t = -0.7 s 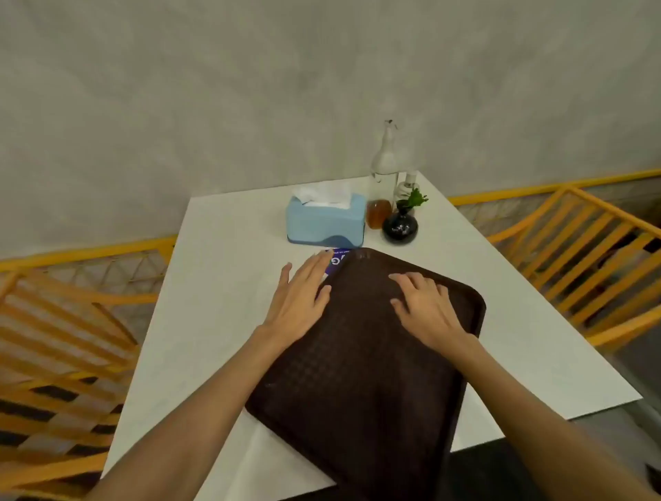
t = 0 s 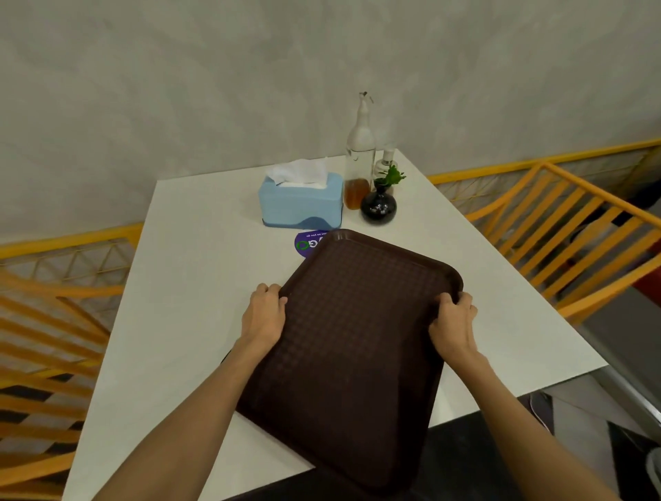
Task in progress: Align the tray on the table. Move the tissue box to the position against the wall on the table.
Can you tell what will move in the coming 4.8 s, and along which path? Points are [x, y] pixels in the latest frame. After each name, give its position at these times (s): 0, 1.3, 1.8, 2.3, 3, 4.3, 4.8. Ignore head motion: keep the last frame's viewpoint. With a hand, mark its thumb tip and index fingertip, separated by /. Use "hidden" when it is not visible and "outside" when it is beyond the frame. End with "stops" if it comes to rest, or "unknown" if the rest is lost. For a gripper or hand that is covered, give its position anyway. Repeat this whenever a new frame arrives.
dark brown plastic tray: [349, 351] [239, 335] [237, 325] [246, 322] [239, 319] stops
light blue tissue box: [302, 199] [302, 199] [302, 199] [302, 199] [302, 199] [263, 192] [202, 179]
left hand: [284, 294]/[280, 290] [123, 345]/[118, 347] [116, 337]/[111, 339] [119, 340]/[113, 341] [192, 252]/[192, 245] [233, 178]/[230, 188] [171, 172]/[161, 183]
right hand: [442, 320]/[438, 307] [294, 293]/[300, 283] [285, 286]/[290, 278] [287, 288]/[291, 283] [324, 245]/[339, 228] [280, 184]/[293, 178] [221, 166]/[232, 156]

